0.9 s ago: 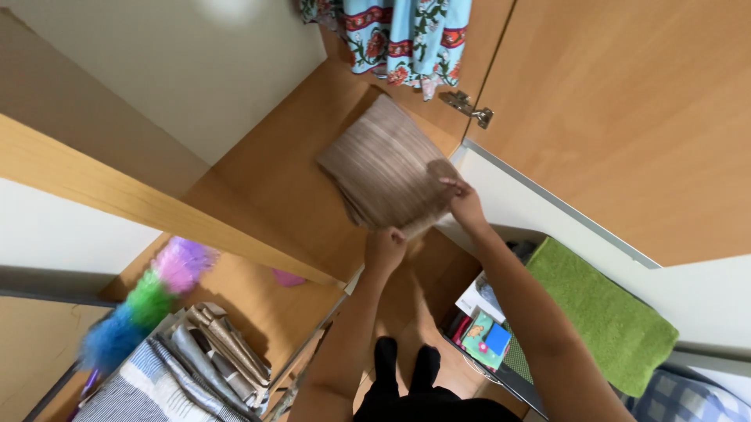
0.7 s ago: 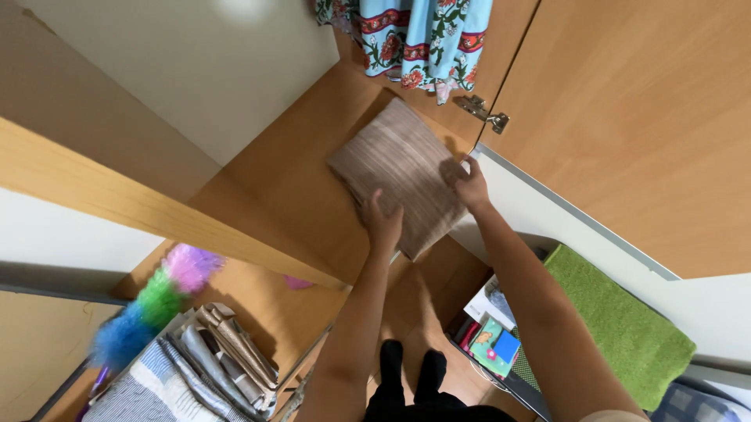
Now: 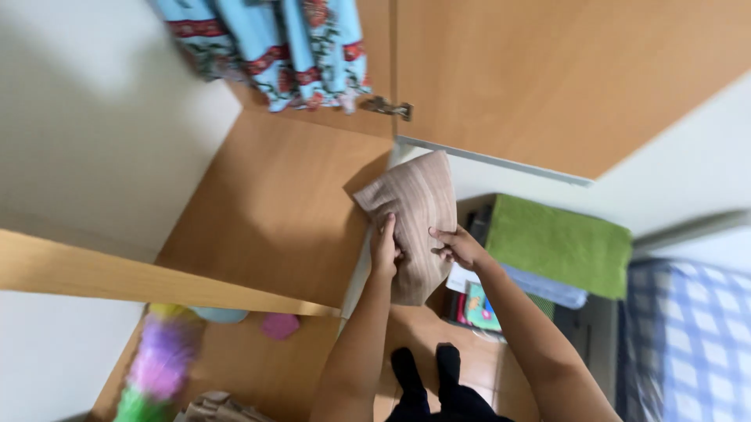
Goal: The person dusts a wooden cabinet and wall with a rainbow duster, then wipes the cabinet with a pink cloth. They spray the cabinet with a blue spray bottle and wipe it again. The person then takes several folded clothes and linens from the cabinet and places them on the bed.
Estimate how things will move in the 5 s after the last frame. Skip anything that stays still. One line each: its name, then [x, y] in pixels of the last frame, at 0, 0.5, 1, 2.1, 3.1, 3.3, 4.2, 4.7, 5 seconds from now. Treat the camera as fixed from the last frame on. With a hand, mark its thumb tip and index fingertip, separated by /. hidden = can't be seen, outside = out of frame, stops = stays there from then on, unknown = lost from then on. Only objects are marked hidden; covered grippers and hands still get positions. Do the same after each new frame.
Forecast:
folded brown striped cloth: [413, 220] [624, 342] outside outside outside outside outside outside outside
left hand: [392, 215]/[395, 219] [572, 300]/[563, 290] outside outside outside outside outside outside outside
right hand: [431, 229]/[431, 232] [619, 358]/[610, 344] outside outside outside outside outside outside outside

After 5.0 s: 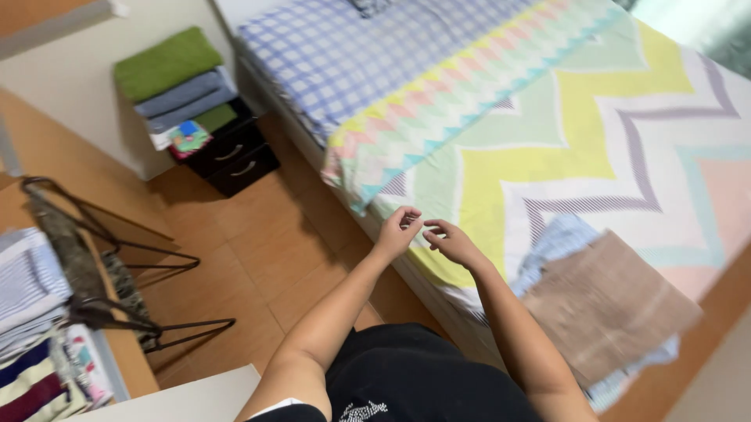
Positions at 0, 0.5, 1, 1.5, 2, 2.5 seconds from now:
left hand: [419, 220]/[418, 213] [248, 204]/[249, 198] [165, 195]/[166, 190] [153, 135]/[155, 133] [93, 103]/[97, 102] [32, 60]/[36, 60]
right hand: [424, 235]/[424, 226] [277, 227]/[278, 209] [196, 210]/[196, 199] [178, 152]/[178, 148] [127, 124]/[129, 123] [76, 89]/[77, 89]

